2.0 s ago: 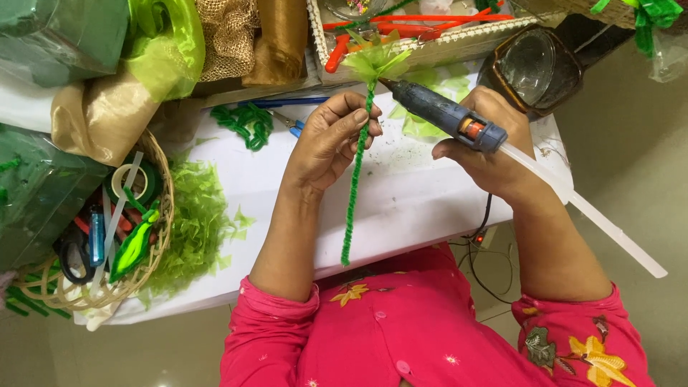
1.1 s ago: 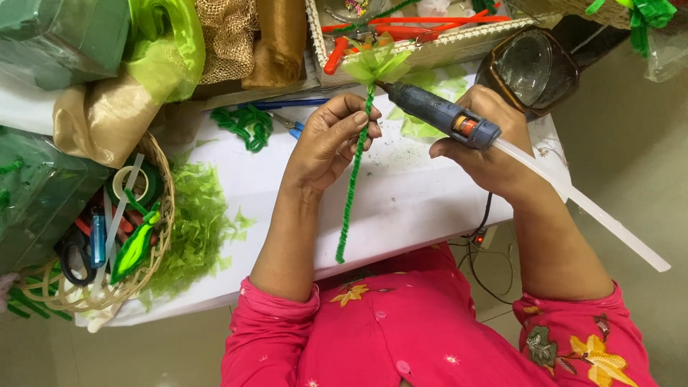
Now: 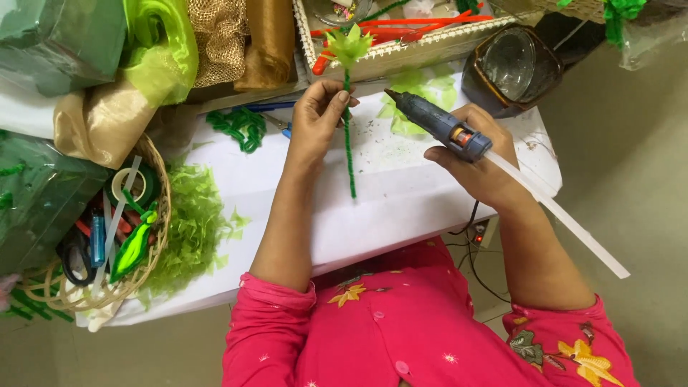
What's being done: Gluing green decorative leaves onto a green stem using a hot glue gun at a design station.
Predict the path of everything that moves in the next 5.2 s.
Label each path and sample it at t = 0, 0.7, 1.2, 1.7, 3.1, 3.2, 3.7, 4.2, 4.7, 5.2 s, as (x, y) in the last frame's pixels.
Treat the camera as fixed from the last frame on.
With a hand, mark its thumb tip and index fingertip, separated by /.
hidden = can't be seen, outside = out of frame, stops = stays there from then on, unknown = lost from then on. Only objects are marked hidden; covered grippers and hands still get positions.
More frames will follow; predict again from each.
green pipe-cleaner stem with leafy top: (347, 112) (352, 91) (357, 93) (357, 93) (358, 108) (358, 112) (346, 117) (341, 127) stops
blue hot glue gun: (439, 123) (445, 126) (423, 113) (425, 113) (443, 116) (437, 117) (419, 113) (399, 112) stops
left hand: (347, 92)/(350, 89) (349, 72)/(348, 81) (431, 180)/(437, 167) (460, 179)/(475, 166) (364, 98)/(372, 89) (364, 102)/(374, 89) (347, 104)/(362, 88) (348, 114)/(356, 99) (349, 115)/(359, 104) (352, 116)/(361, 105)
right hand: (428, 146)/(447, 134) (428, 151)/(449, 133) (420, 132)/(440, 119) (416, 130)/(435, 121) (429, 137)/(453, 126) (424, 137)/(448, 128) (407, 133)/(432, 119) (392, 130)/(413, 119) (391, 127)/(420, 119) (391, 127)/(427, 119)

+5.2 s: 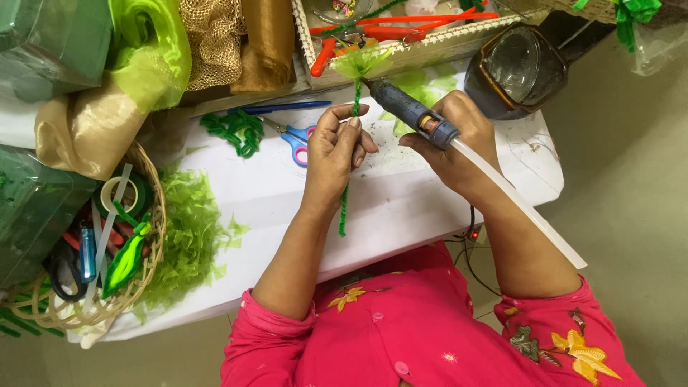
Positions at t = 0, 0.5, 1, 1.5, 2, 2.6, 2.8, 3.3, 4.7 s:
blue hot glue gun: (411, 112) (411, 110) (417, 116) (415, 118) (419, 115) (421, 117) (422, 117) (482, 111) (542, 96)
right hand: (398, 132)/(436, 124) (399, 132)/(439, 125) (404, 136)/(441, 129) (405, 138)/(440, 132) (409, 135)/(442, 129) (411, 137)/(444, 132) (409, 138)/(442, 132) (463, 137)/(489, 119) (531, 117)/(560, 66)

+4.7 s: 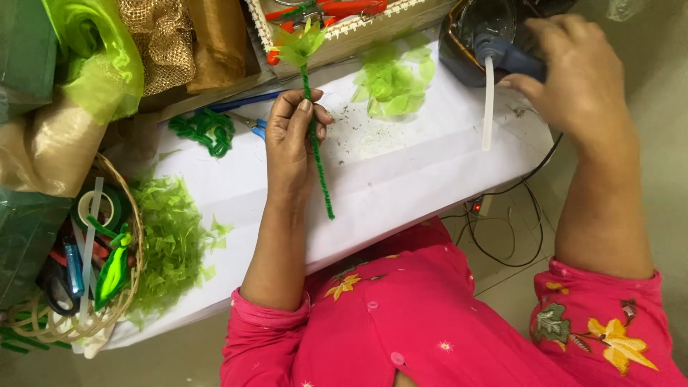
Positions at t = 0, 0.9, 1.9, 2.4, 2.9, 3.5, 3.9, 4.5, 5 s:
green pipe-cleaner stem with leafy top: (311, 118) (310, 120) (324, 125) (320, 123) (318, 122) (316, 122) (315, 124) (318, 138) (330, 140)
small sheer green fabric leaf: hidden hidden hidden hidden hidden (392, 83) (365, 44) (343, 48) (337, 69)
left hand: (308, 102)/(316, 98) (309, 103)/(317, 99) (323, 107)/(328, 107) (320, 107)/(327, 103) (317, 106)/(323, 101) (312, 104)/(315, 102) (311, 106)/(313, 110) (311, 110)/(309, 110) (321, 111)/(319, 118)
right hand: (506, 84)/(531, 25) (398, 107)/(395, 99) (390, 93)/(390, 91) (384, 125)/(380, 127) (395, 101)/(400, 97) (384, 90)/(388, 91) (366, 57)/(371, 52) (339, 58)/(345, 50) (328, 82)/(337, 73)

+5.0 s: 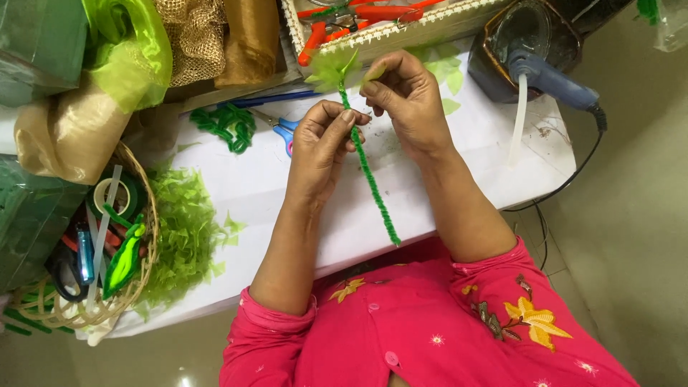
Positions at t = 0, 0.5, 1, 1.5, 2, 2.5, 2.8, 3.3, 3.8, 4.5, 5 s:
small sheer green fabric leaf: (374, 73) (367, 75) (364, 77) (367, 73) (368, 71) (368, 70) (368, 72) (369, 66) (363, 65) stops
left hand: (352, 115)/(349, 122) (359, 117)/(356, 124) (361, 119)/(358, 125) (364, 121)/(359, 126) (366, 121)/(361, 127) (363, 122)/(360, 126) (368, 124)/(362, 128) (359, 121)/(356, 125) (351, 119)/(348, 120) stops
right hand: (363, 86)/(373, 77) (360, 88)/(369, 80) (358, 87)/(370, 83) (364, 84)/(375, 82) (365, 81)/(376, 76) (371, 81)/(380, 71) (369, 86)/(384, 68) (382, 74)/(392, 60) (378, 85)/(360, 81) stops

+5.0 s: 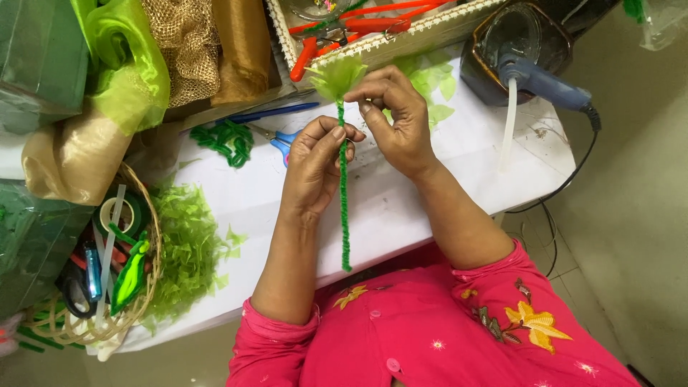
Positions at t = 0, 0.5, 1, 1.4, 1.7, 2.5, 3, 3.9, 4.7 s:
green pipe-cleaner stem with leafy top: (343, 161) (350, 161) (346, 161) (345, 160) (345, 158) (346, 158) (348, 156) (357, 155) (354, 154)
left hand: (344, 130)/(344, 134) (351, 130)/(346, 136) (344, 129)/(346, 133) (343, 129)/(344, 131) (344, 129)/(344, 132) (347, 130)/(344, 133) (343, 129)/(345, 127) (355, 132)/(357, 132) (355, 135)/(360, 134)

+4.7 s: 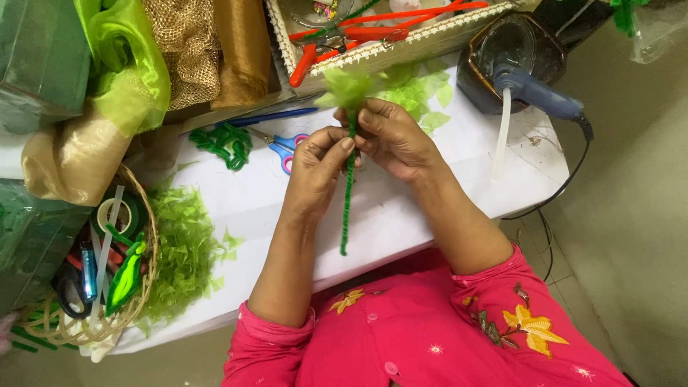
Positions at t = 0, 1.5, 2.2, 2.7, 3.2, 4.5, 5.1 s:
green pipe-cleaner stem with leafy top: (350, 159) (342, 147) (335, 147) (335, 146) (341, 148) (340, 160) (344, 161)
left hand: (352, 140)/(357, 139) (345, 134)/(346, 135) (335, 131)/(336, 137) (337, 130)/(334, 134) (344, 135)/(341, 136) (349, 138)/(345, 143) (352, 139)/(348, 140)
right hand: (354, 113)/(347, 112) (342, 111)/(342, 109) (341, 113)/(340, 109) (353, 100)/(359, 114) (358, 100)/(374, 105) (361, 105)/(359, 96) (358, 97)/(366, 89)

